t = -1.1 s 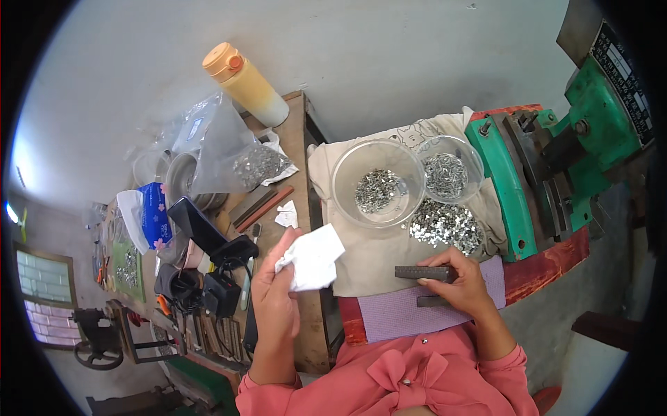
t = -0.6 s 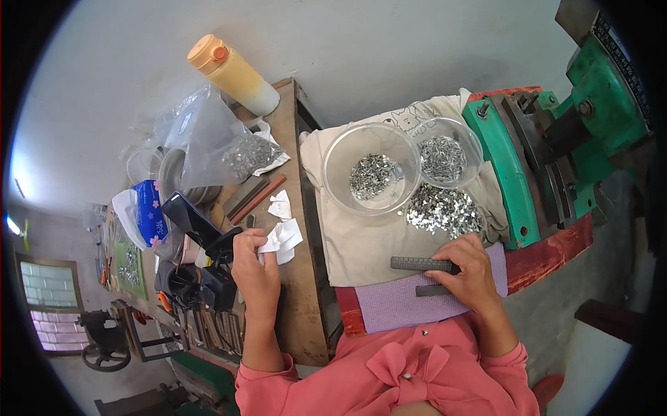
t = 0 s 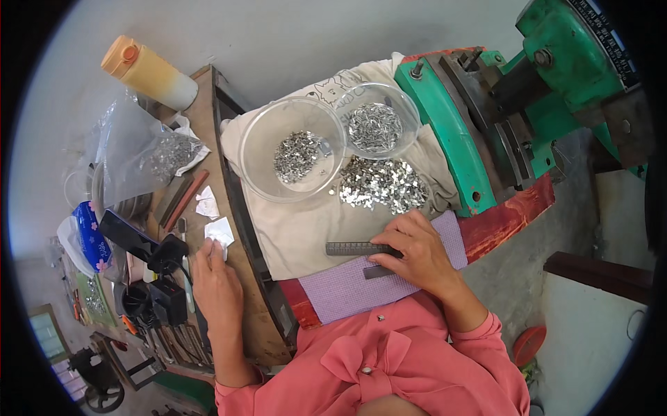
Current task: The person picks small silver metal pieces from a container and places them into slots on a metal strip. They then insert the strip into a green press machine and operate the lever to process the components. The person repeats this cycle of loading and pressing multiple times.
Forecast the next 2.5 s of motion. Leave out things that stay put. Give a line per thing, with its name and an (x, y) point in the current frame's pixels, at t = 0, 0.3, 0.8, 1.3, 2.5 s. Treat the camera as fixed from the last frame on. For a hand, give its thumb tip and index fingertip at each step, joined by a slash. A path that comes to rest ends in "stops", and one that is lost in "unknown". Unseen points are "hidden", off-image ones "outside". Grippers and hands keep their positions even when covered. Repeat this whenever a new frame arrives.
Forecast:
white tissue: (218, 235) (209, 243) stops
slotted dark metal strip: (361, 249) (358, 249) (358, 249) (360, 249) (381, 258)
plain flat metal bar: (385, 270) (385, 270) (385, 270) (413, 266) (471, 241)
left hand: (219, 267)/(216, 245) (211, 270)/(205, 250) (312, 274)/(316, 252) (333, 263)/(339, 244) (375, 234)/(370, 227)
right hand: (376, 259)/(378, 242) (402, 242)/(404, 229) (406, 254)/(409, 243) (425, 271)/(425, 258) (400, 248)/(402, 243)

